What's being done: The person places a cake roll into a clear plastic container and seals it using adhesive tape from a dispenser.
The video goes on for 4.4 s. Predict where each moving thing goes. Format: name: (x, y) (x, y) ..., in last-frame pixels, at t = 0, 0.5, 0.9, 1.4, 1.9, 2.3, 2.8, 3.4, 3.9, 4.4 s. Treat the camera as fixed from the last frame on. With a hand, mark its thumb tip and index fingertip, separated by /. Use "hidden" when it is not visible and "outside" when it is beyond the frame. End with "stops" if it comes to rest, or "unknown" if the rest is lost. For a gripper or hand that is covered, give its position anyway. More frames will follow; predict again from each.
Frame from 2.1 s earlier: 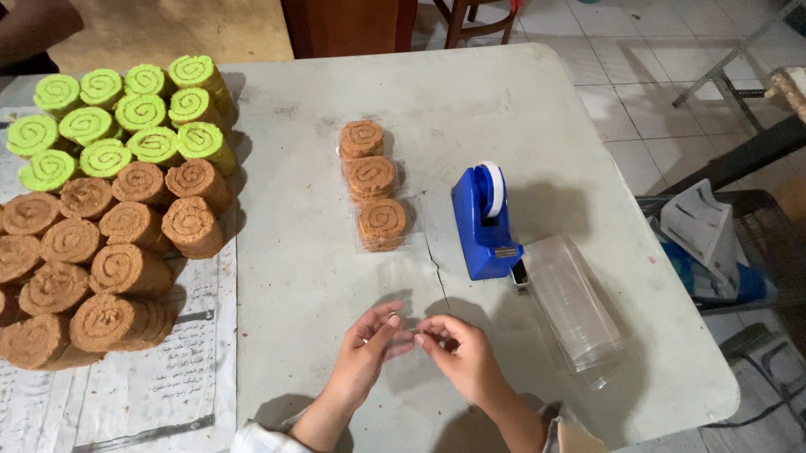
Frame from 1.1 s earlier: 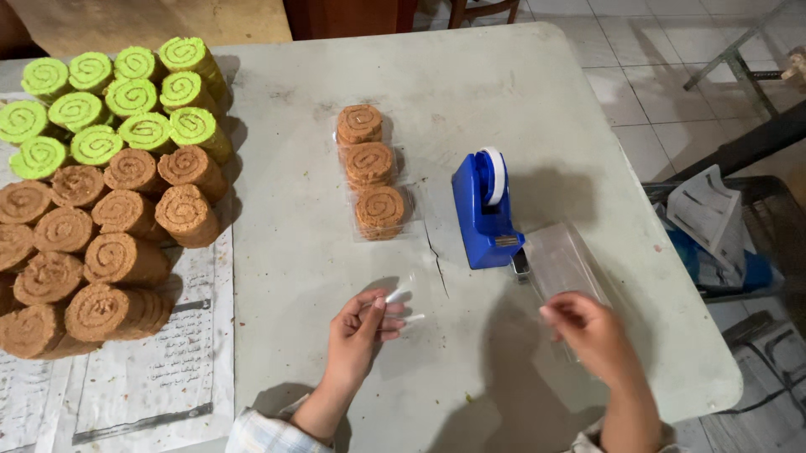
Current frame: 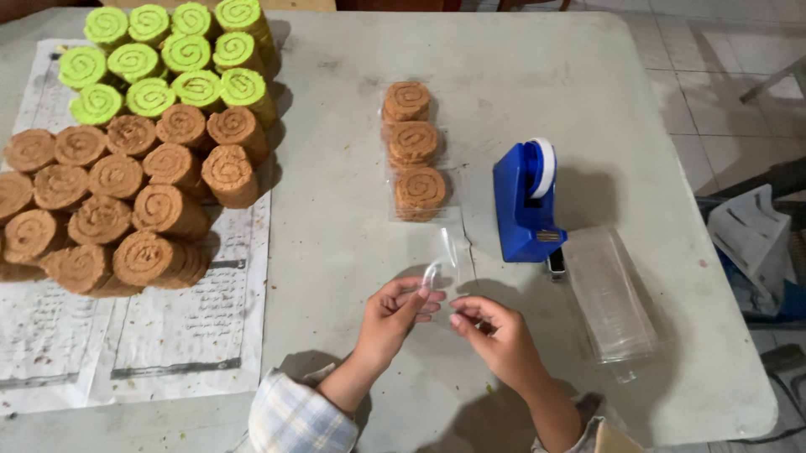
clear plastic wrapper: (435, 277) (410, 323) (317, 308) (297, 285) (281, 301) (264, 296) (281, 300) (374, 345) (430, 339) (429, 317)
brown cake roll slice: (142, 258) (142, 258) (142, 258) (142, 258) (141, 260) (146, 257) (146, 263) (360, 325) (442, 307) (431, 299)
left hand: (425, 292)/(431, 283) (400, 290)/(421, 266) (301, 273)/(326, 250) (251, 276)/(289, 259) (220, 287)/(262, 268) (205, 291)/(254, 274) (206, 297)/(262, 267) (309, 278)/(374, 281) (400, 265)/(461, 283) (387, 261)/(443, 270)
right hand: (454, 320)/(451, 309) (424, 317)/(424, 317) (388, 301)/(396, 317) (250, 285)/(243, 256) (140, 297)/(78, 243) (144, 290)/(86, 243) (135, 295)/(82, 248) (355, 326)/(340, 309) (441, 306)/(442, 277) (449, 288)/(450, 272)

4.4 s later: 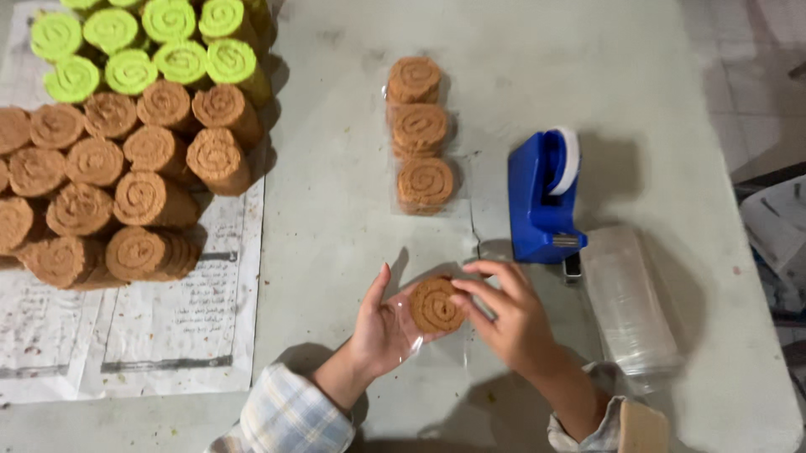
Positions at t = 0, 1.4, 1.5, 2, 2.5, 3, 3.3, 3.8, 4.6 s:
clear plastic wrapper: (432, 327) (439, 342) (440, 341) (415, 325) (213, 364) (138, 387) (127, 396) (109, 413) (63, 427)
brown cake roll slice: (436, 306) (447, 311) (446, 309) (408, 302) (207, 356) (156, 396) (153, 400) (126, 412) (95, 418)
stack of brown cake roll slices: (150, 255) (150, 255) (150, 255) (150, 255) (150, 255) (150, 255) (155, 253) (188, 302) (210, 347)
left hand: (388, 266)/(450, 274) (396, 273)/(465, 292) (395, 272)/(463, 286) (349, 276)/(429, 280) (131, 385)/(203, 331) (56, 448)/(141, 366) outside/(136, 371) outside/(103, 385) outside/(73, 392)
right hand: (455, 299)/(456, 280) (442, 342)/(457, 265) (439, 339)/(456, 264) (426, 359)/(459, 266) (221, 321)/(236, 233) (154, 296)/(178, 205) (146, 286)/(167, 208) (175, 343)/(185, 252) (247, 284)/(255, 189)

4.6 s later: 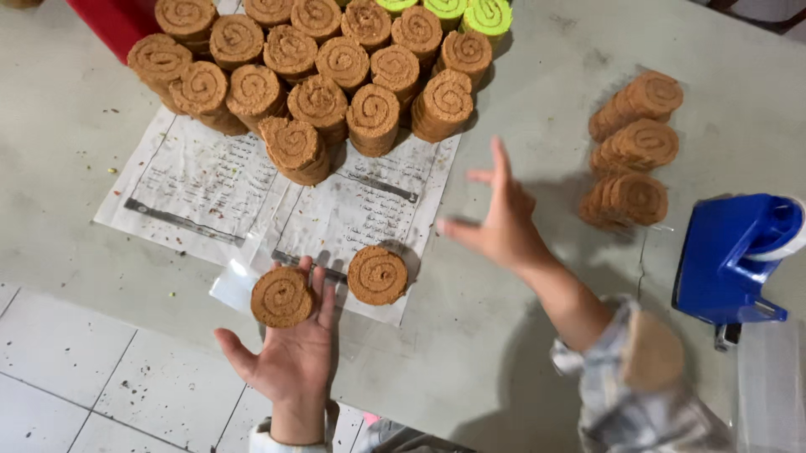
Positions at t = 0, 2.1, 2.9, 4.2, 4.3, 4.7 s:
stack of brown cake roll slices: (443, 106) (437, 131) (418, 219) stops
left hand: (219, 332)/(280, 268) (259, 290)/(275, 267) (228, 316)/(283, 261) (272, 295)/(284, 269) stops
right hand: (439, 230)/(497, 145) (413, 160)/(455, 110) (455, 261)/(438, 175) (386, 166)/(407, 106) (388, 170)/(408, 107) (387, 175)/(405, 112)

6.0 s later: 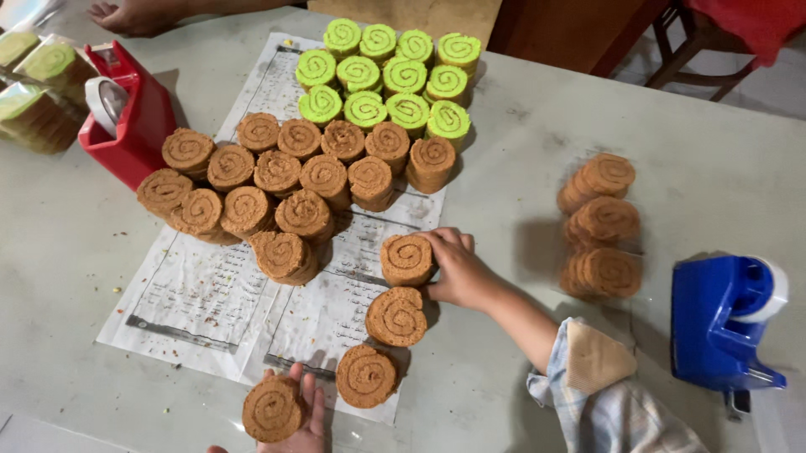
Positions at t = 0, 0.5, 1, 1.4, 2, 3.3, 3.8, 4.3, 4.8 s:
clear plastic wrapper: (277, 409) (266, 410) (519, 449) outside (635, 429) (616, 439) (620, 445) (627, 436) (621, 440)
brown cake roll slice: (273, 409) (273, 408) (497, 444) (663, 430) (636, 441) (636, 436) (639, 436) (655, 432) (631, 437)
left hand: (212, 443)/(271, 372) (215, 447)/(273, 372) (435, 425)/(508, 400) (612, 378)/(685, 406) (598, 390)/(656, 415) (568, 374)/(635, 399) (563, 365)/(633, 396) (562, 356)/(640, 380) (571, 366)/(637, 400)
right hand: (416, 296)/(416, 236) (480, 317)/(481, 294) (677, 426)/(682, 423) outside/(726, 410) outside/(633, 405) outside/(650, 408) outside/(658, 411) outside/(672, 398) outside/(654, 401)

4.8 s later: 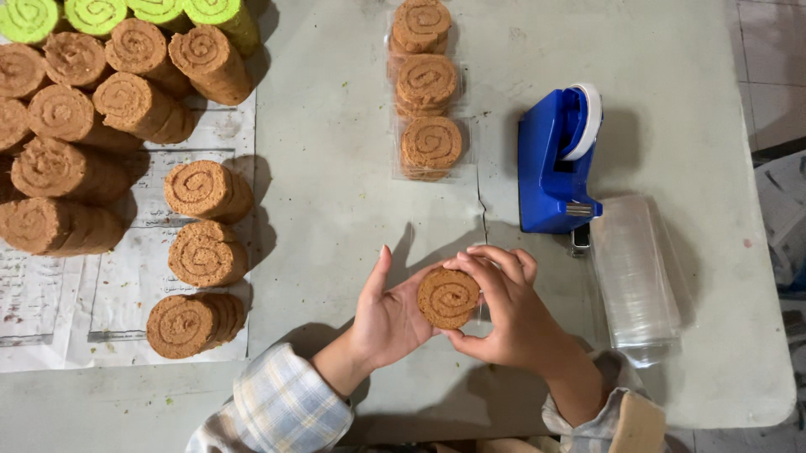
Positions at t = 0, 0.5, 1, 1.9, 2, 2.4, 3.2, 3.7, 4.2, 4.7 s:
clear plastic wrapper: (443, 302) (446, 302) (437, 301) (423, 283) (423, 278) (427, 270) (438, 287) (431, 283) (432, 271) (433, 267)
brown cake roll slice: (448, 297) (445, 293) (438, 286) (422, 271) (417, 268) (414, 264) (435, 286) (431, 276) (430, 272) (430, 268)
left hand: (384, 247)/(463, 260) (383, 247)/(460, 257) (375, 242)/(450, 247) (353, 238)/(436, 232) (346, 235)/(431, 227) (340, 233)/(428, 224) (371, 242)/(448, 243) (379, 253)/(444, 234) (438, 287)/(442, 233) (435, 287)/(431, 229)
right hand: (449, 330)/(456, 258) (444, 326)/(457, 253) (440, 317)/(459, 246) (448, 309)/(452, 281) (464, 296)/(466, 288) (465, 285)/(470, 239) (422, 323)/(431, 257) (449, 304)/(453, 302) (445, 281)/(476, 237) (442, 278)/(448, 248)

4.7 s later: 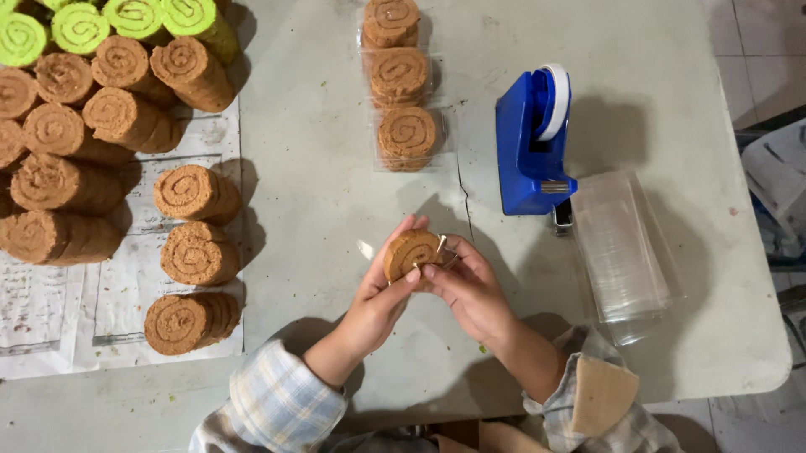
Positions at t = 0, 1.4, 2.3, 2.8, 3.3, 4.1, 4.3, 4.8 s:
clear plastic wrapper: (416, 257) (431, 268) (431, 265) (427, 256) (430, 266) (431, 266) (425, 267) (411, 253)
brown cake roll slice: (413, 258) (431, 270) (432, 266) (424, 264) (432, 266) (425, 267) (419, 266) (406, 254)
left hand: (416, 275)/(411, 220) (438, 280)/(432, 255) (426, 270)/(428, 257) (443, 282)/(429, 257) (449, 290)/(431, 249) (383, 243)/(421, 247) (338, 242)/(420, 237) (321, 238)/(416, 222)
right hand: (426, 267)/(432, 238) (448, 267)/(454, 217) (452, 263)/(450, 219) (439, 268)/(445, 222) (432, 277)/(444, 218) (451, 262)/(447, 218) (448, 265)/(433, 224) (437, 285)/(451, 221)

